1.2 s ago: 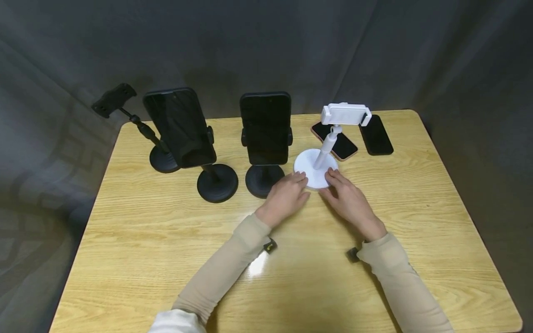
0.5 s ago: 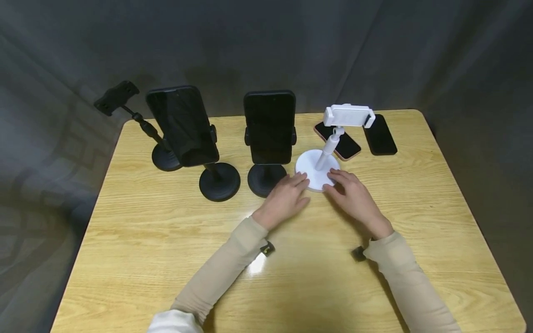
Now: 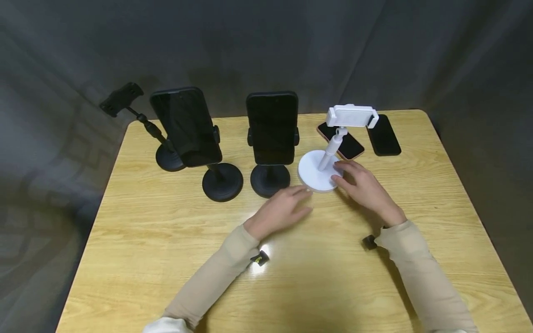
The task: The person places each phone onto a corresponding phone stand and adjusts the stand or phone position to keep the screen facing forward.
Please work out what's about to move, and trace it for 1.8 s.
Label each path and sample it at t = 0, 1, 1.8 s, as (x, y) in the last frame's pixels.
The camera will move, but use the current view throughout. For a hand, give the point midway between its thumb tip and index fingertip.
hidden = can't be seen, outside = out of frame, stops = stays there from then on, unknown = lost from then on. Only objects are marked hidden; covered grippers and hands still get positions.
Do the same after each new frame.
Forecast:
left hand: (315, 202) (296, 221) (297, 225)
right hand: (339, 172) (354, 149) (354, 148)

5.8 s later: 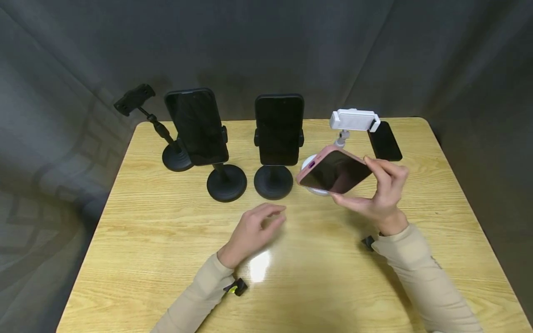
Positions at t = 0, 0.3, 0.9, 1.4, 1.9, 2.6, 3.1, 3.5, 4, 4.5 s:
phone in pink case: (334, 171) (316, 189) (295, 215) (284, 227) (282, 231) (277, 235) (283, 222) (284, 219) (284, 212) (291, 211)
left hand: (288, 216) (284, 214) (284, 210) (283, 216) (282, 225) (281, 239) (286, 229) (288, 222) (287, 216) (290, 220)
right hand: (356, 175) (340, 189) (321, 209) (308, 217) (304, 221) (300, 221) (305, 215) (308, 202) (305, 197) (302, 198)

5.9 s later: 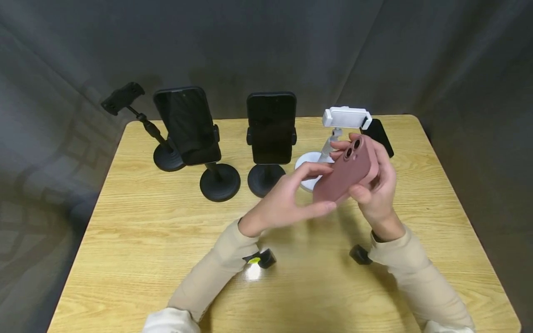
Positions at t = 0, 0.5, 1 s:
phone in pink case: (345, 172) (362, 148) (365, 132)
left hand: (336, 188) (341, 135) (342, 113)
right hand: (355, 159) (372, 130) (375, 111)

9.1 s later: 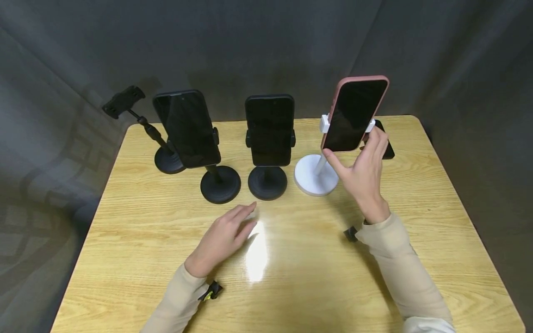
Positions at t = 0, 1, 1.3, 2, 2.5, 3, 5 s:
left hand: (258, 215) (251, 217) (252, 216) (250, 215) (224, 206) (180, 175) unknown
right hand: (349, 133) (340, 160) (337, 171) (325, 188) (323, 194) stops

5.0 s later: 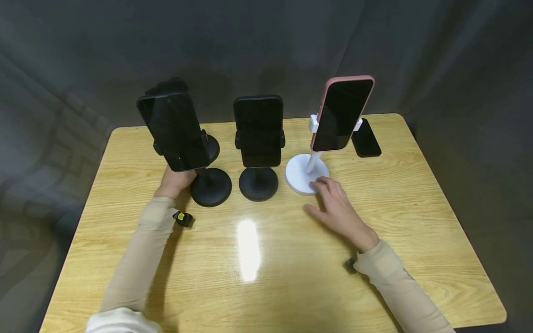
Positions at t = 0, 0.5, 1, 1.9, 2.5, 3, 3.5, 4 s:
black phone stand with jointed stem: hidden hidden (208, 122) (208, 122) (208, 122) (219, 119) (231, 116) (253, 105)
right hand: (313, 196) (314, 197) (314, 197) (314, 198) (307, 196) (286, 180) (270, 163) (269, 157)

